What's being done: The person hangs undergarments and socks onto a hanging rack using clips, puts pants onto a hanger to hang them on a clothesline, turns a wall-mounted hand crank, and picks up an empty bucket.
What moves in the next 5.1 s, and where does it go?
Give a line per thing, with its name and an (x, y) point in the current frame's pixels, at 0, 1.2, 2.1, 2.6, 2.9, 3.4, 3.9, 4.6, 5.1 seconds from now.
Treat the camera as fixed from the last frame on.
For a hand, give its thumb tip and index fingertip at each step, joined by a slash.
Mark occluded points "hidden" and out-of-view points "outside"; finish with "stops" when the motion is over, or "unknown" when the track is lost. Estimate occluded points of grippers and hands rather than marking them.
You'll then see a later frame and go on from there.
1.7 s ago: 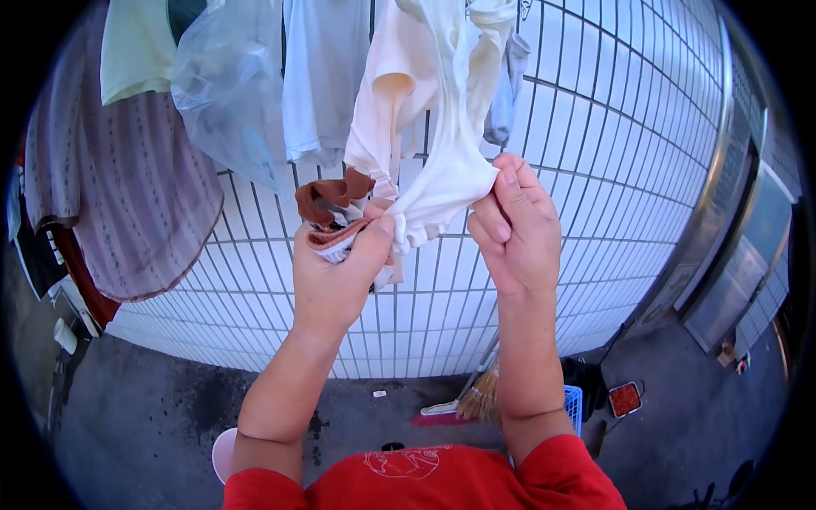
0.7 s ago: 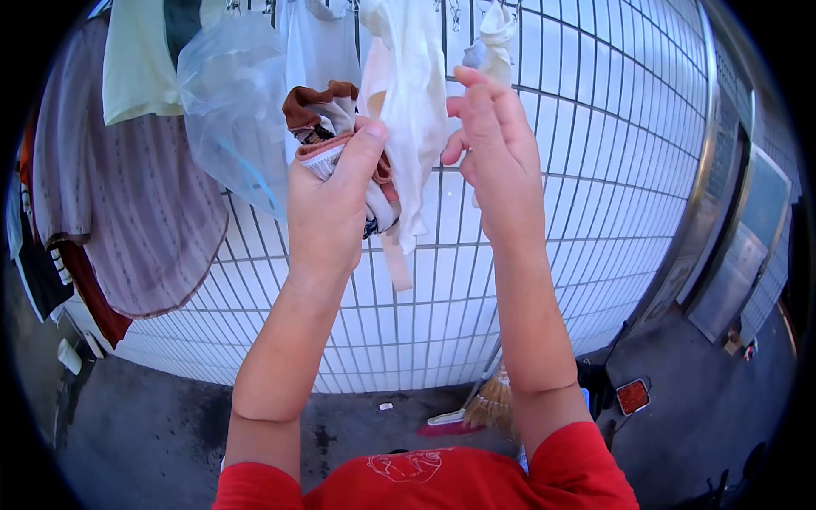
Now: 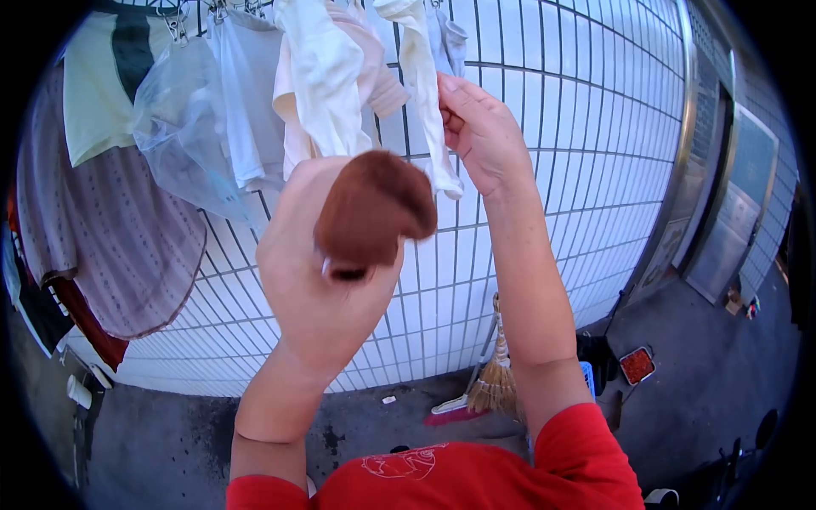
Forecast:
patterned sock with brown cuff and toe: (372, 214) (286, 153) (290, 184) (266, 207) (255, 232) (407, 242) (370, 138) outside outside
white toe sock: (422, 89) (366, 121) (337, 150) (331, 165) (311, 151) (225, 89) stops
light blue sock: (446, 41) (446, 41) (446, 41) (446, 41) (446, 41) (439, 100) (444, 85) (431, 89) (391, 89)
left hand: (393, 190)/(378, 175) (310, 123)/(317, 122) (315, 155)/(328, 155) (300, 187)/(308, 186) (299, 226)/(299, 217) (451, 250)/(438, 251) (408, 129)/(398, 134) (425, 1)/(411, 13) outside
right hand: (450, 81)/(428, 79) (435, 90)/(424, 95) (354, 192)/(350, 183) (373, 181)/(377, 180) (387, 189)/(387, 182) (455, 102)/(447, 100) (477, 100)/(475, 106) outside outside

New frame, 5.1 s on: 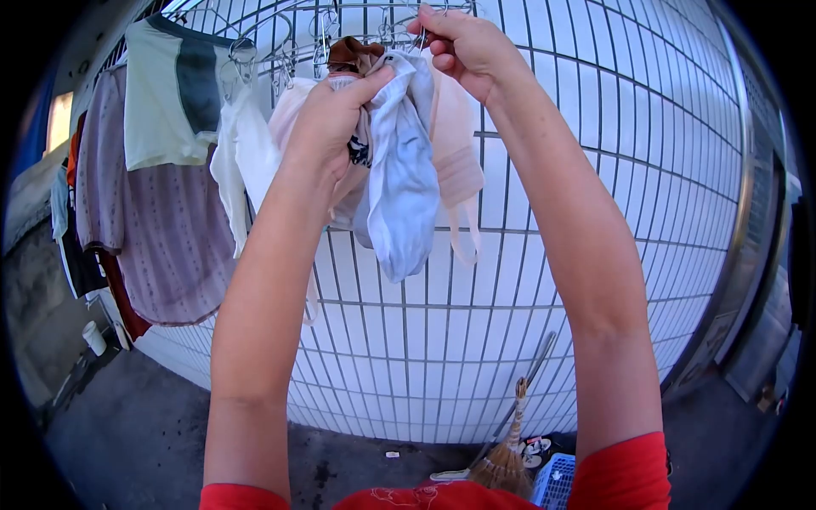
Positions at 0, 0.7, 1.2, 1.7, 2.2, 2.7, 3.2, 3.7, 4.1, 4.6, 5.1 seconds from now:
patterned sock with brown cuff and toe: (353, 70) (358, 73) (360, 73) (293, 85) (261, 60) (271, 66) (253, 199) (367, 386) (398, 384) (417, 378) (444, 401)
light blue sock: (399, 172) (404, 168) (416, 168) (369, 176) (350, 168) (350, 156) (353, 185) stops
round metal clip hanger: (344, 25) (339, 30) (341, 33) (329, 20) (311, 10) (321, 20) hidden hidden hidden hidden (363, 33)
left hand: (388, 73)/(391, 70) (396, 77)/(398, 80) (395, 73)/(395, 76) (337, 71)/(338, 78) (307, 52)/(305, 54) (302, 59)/(297, 59) (244, 169)/(297, 164) (332, 344)/(367, 336) (373, 356)/(377, 341) (407, 367)/(411, 354) (437, 366)/(443, 362)
right hand: (421, 20)/(414, 29) (430, 21)/(420, 32) (426, 24)/(421, 38) outside/(367, 25) outside/(338, 4) (343, 10)/(343, 16) (348, 72)/(370, 41) (397, 369)/(396, 366) (411, 355)/(409, 349) (451, 357)/(441, 359) (456, 344)/(454, 343)

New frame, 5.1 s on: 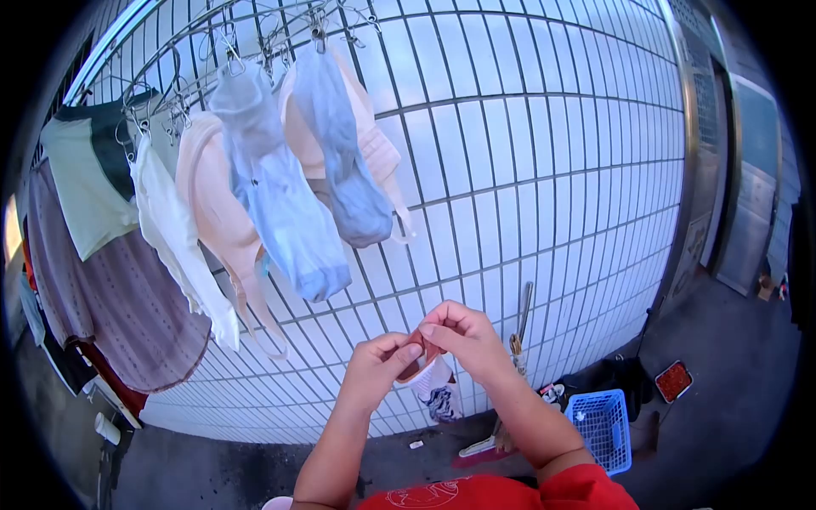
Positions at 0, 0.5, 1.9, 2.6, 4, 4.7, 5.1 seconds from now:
patterned sock with brown cuff and toe: (432, 382) (422, 357) (416, 248) (337, 159) hidden hidden hidden
round metal clip hanger: (249, 48) (265, 41) (233, 64) (228, 57) hidden hidden hidden
left hand: (415, 350)/(420, 344) (412, 319)/(420, 327) (419, 92)/(405, 101) (303, 54)/(297, 64) outside outside outside
right hand: (425, 324)/(423, 323) (380, 4)/(381, 14) (336, 18)/(333, 23) (306, 9)/(300, 4) (337, 459)/(336, 457) outside outside

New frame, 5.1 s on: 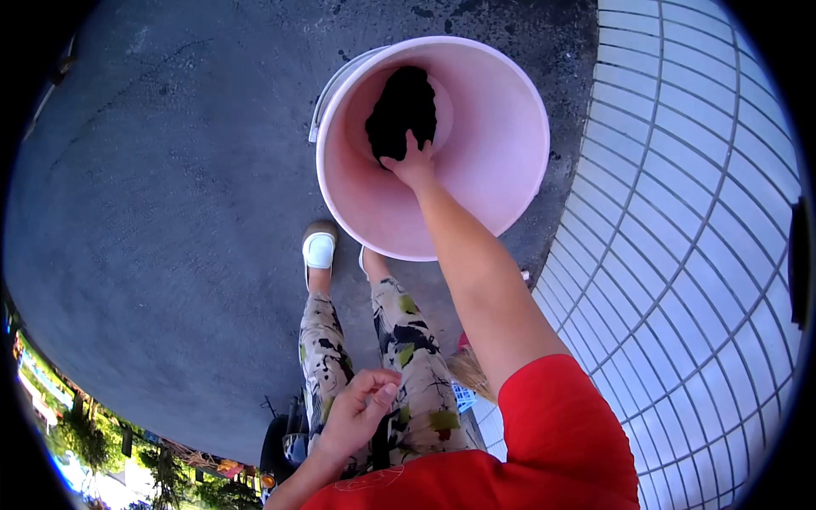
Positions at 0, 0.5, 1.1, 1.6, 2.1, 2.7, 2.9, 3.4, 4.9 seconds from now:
black pants: (402, 115) (398, 142) (514, 506) hidden hidden hidden hidden hidden hidden
left hand: (391, 389)/(394, 384) (365, 365)/(377, 366) (439, 465)/(469, 408) unknown
right hand: (384, 160)/(411, 131) (398, 177)/(407, 155) outside unknown

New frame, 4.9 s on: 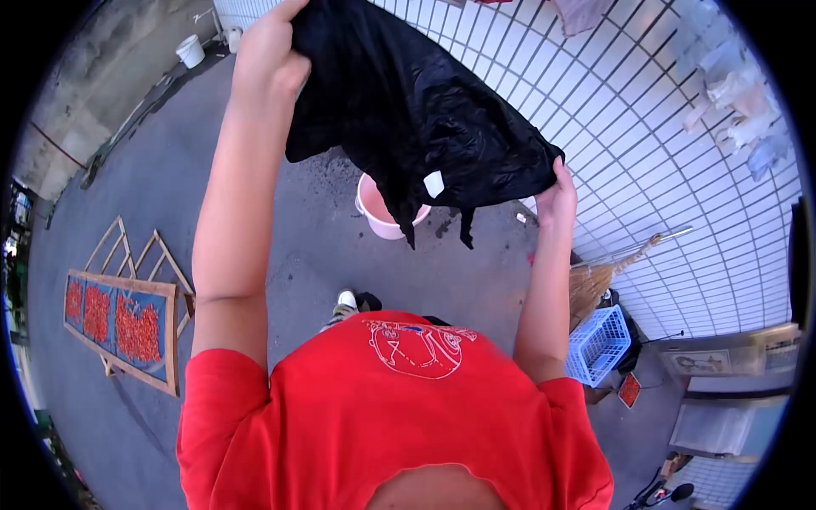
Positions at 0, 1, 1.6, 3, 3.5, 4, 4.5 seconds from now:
black pants: (408, 115) (176, 90) (220, 37) (161, 17) (189, 2) outside outside
left hand: outside (110, 67)/(116, 63) (212, 56)/(223, 57) (141, 23)/(142, 18) (179, 4)/outside outside outside
right hand: (559, 157)/(550, 151) (267, 64)/(264, 66) outside outside outside outside outside

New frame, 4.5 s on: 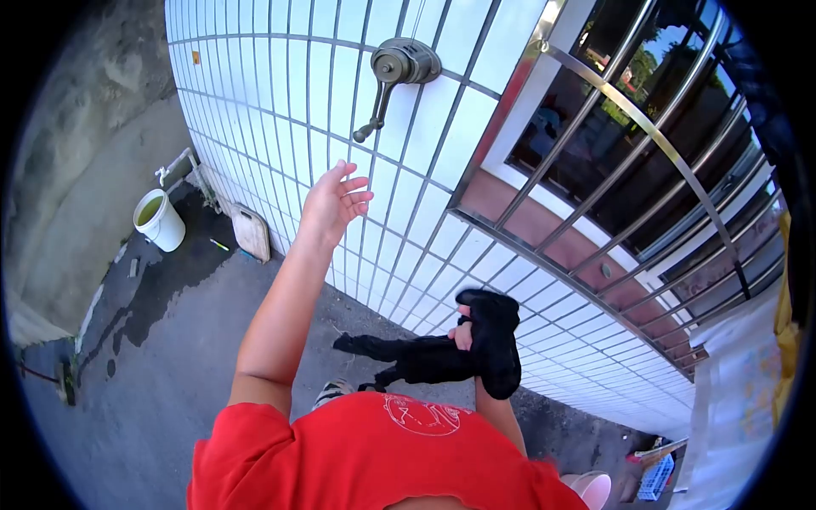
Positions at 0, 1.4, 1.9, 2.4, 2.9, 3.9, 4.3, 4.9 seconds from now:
black pants: (474, 347) (481, 379) (462, 352) (453, 335) (454, 326) (457, 318) (460, 329) (449, 327)
metal hand crank: (381, 102) (380, 34) (361, 81) (372, 98) (404, 103) (434, 50) (357, 51) (364, 44)
left hand: (345, 167)/(362, 173) (371, 2)/(367, 13) (342, 87)/(340, 86) (358, 124)/(356, 123) (416, 141)/(413, 136) (465, 51)/(451, 53) (328, 28)/(322, 27) (336, 19)/(334, 26)
right hand: (473, 321)/(463, 313) (474, 350)/(493, 343) (446, 334)/(467, 325) (440, 321)/(461, 310) (440, 314)/(460, 301) (436, 310)/(456, 292) (440, 323)/(460, 305) (432, 310)/(450, 288)

